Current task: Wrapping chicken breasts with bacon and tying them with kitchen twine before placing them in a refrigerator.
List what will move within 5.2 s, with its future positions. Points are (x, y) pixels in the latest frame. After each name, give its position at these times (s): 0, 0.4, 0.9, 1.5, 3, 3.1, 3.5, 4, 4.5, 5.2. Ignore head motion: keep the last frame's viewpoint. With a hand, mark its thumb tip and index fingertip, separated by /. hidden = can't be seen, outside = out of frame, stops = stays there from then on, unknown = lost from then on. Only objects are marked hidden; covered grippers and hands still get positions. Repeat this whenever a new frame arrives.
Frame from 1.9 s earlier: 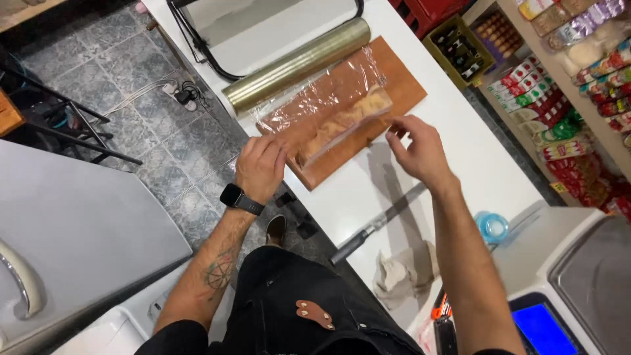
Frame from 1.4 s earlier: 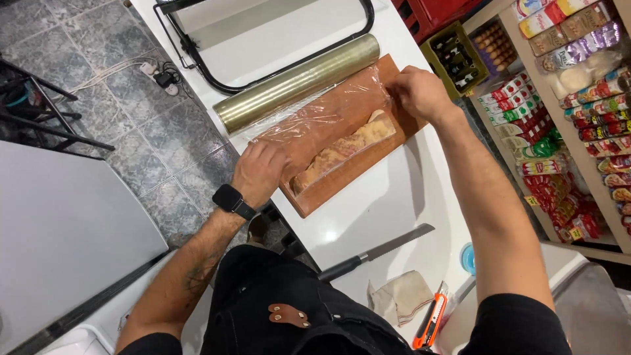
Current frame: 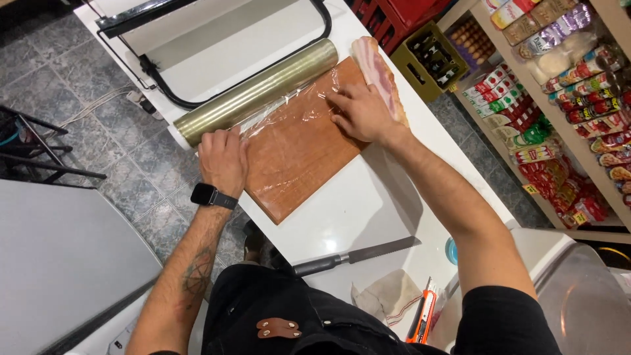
slab of bacon: (381, 81) (381, 81) (411, 77) (362, 63) (290, 122) (290, 122) (290, 122) (293, 117) (302, 120) (302, 110)
left hand: (248, 141)/(238, 136) (249, 147)/(245, 148) (277, 175)/(272, 176) (316, 186)/(296, 177) (261, 164)/(252, 170) (253, 154)/(246, 158) (243, 136)/(239, 138) (287, 142)/(274, 122) (283, 136)/(272, 131) (297, 131)/(280, 109)
right hand: (334, 118)/(329, 99) (354, 121)/(353, 119) (395, 93)/(413, 83) (384, 101)/(383, 77) (365, 105)/(368, 104) (361, 89)/(366, 88) (350, 90)/(352, 94) (326, 115)/(324, 76) (321, 92)/(324, 65) (340, 195)/(354, 157)

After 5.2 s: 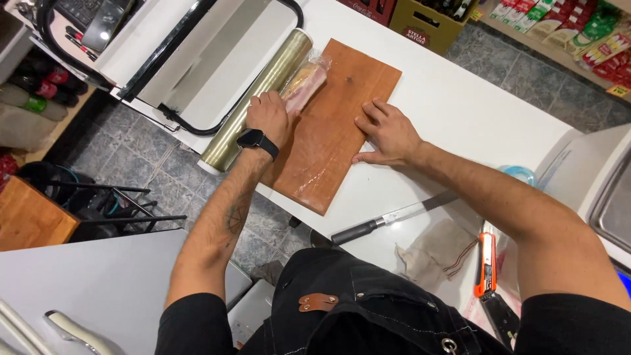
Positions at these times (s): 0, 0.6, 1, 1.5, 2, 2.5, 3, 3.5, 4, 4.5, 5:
slab of bacon: (296, 97) (325, 113) (337, 120) (320, 111) (340, 125) (370, 150) (352, 158) (352, 158) (352, 158) (341, 145) (351, 149)
roll of plastic wrap: (256, 101) (256, 101) (256, 101) (256, 101) (256, 101) (256, 101) (261, 109) (270, 110) (258, 106) (260, 109) (263, 111)
long knife with black handle: (394, 217) (394, 217) (394, 217) (394, 217) (394, 217) (394, 217) (387, 189) (220, 286) (389, 208) (390, 216) (390, 216)
left hand: (297, 116)/(274, 103) (333, 125)/(309, 134) (340, 134)/(315, 125) (323, 146)/(298, 120) (344, 157)/(323, 145) (377, 179)/(352, 148) (296, 119)/(302, 101) (284, 107)/(291, 108) (264, 120)/(278, 89) (263, 120)/(281, 97) (265, 124)/(281, 102)
right hand: (352, 159)/(356, 120) (346, 162)/(356, 119) (346, 158)/(368, 127) (346, 158)/(366, 129) (344, 157)/(366, 131) (395, 200)/(406, 191) (342, 205)/(371, 195) (198, 306)/(222, 278) (363, 217)/(377, 218) (321, 138)/(355, 147) (340, 148)/(371, 145)

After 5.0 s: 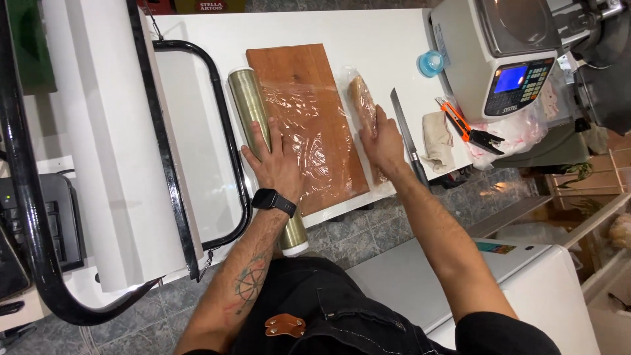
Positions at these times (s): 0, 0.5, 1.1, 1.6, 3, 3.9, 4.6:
slab of bacon: (368, 123) (521, 112) (473, 203) (437, 224) (447, 263) (447, 223) (474, 254)
roll of plastic wrap: (268, 162) (263, 157) (254, 157) stops
left hand: (287, 169)/(283, 139) (291, 158)/(280, 131) (437, 209)/(440, 193) (419, 206)/(428, 191) (426, 246)/(420, 240) (434, 270)/(415, 242) (497, 238)/(503, 236)
right hand: (363, 130)/(378, 109) (523, 135)/(536, 107) (488, 198)/(457, 198) (436, 247)/(448, 206) (434, 256)/(431, 248) (435, 244)/(445, 216) (442, 258)/(446, 229)

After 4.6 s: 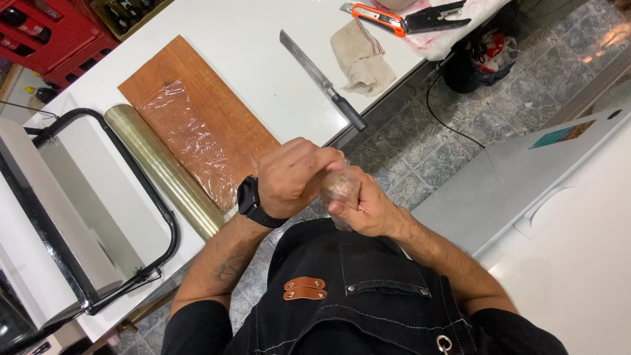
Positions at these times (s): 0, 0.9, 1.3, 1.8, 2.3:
slab of bacon: (340, 192) (337, 195) (331, 197) (317, 190) (280, 187)
left hand: (338, 167)/(345, 161) (288, 143)/(303, 126) (332, 137)/(338, 143) (308, 142)/(316, 151) (274, 174)/(286, 172)
right hand: (326, 207)/(329, 171) (336, 180)/(330, 189) (352, 153)/(315, 152) (321, 191)/(317, 228) (332, 148)/(334, 152)

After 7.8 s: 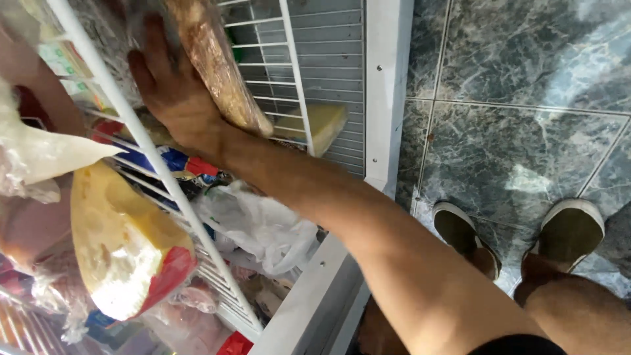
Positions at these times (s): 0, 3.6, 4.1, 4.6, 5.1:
right hand: (154, 63)/(139, 54) outside/(168, 352) outside/(171, 326) unknown

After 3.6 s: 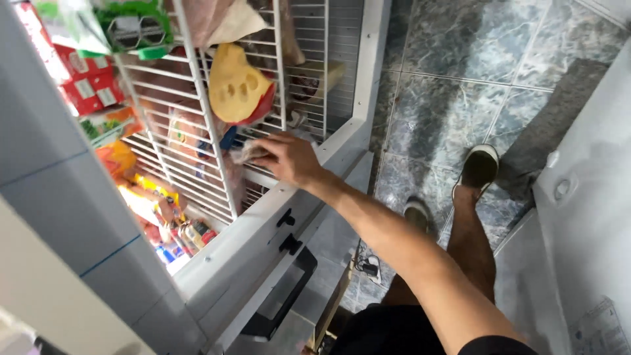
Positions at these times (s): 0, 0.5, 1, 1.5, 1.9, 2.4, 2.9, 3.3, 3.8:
refrigerator door: hidden hidden outside hidden (270, 195) (76, 182) hidden hidden hidden
right hand: (252, 159)/(253, 143) (258, 165)/(247, 143) (312, 165)/(314, 144) unknown

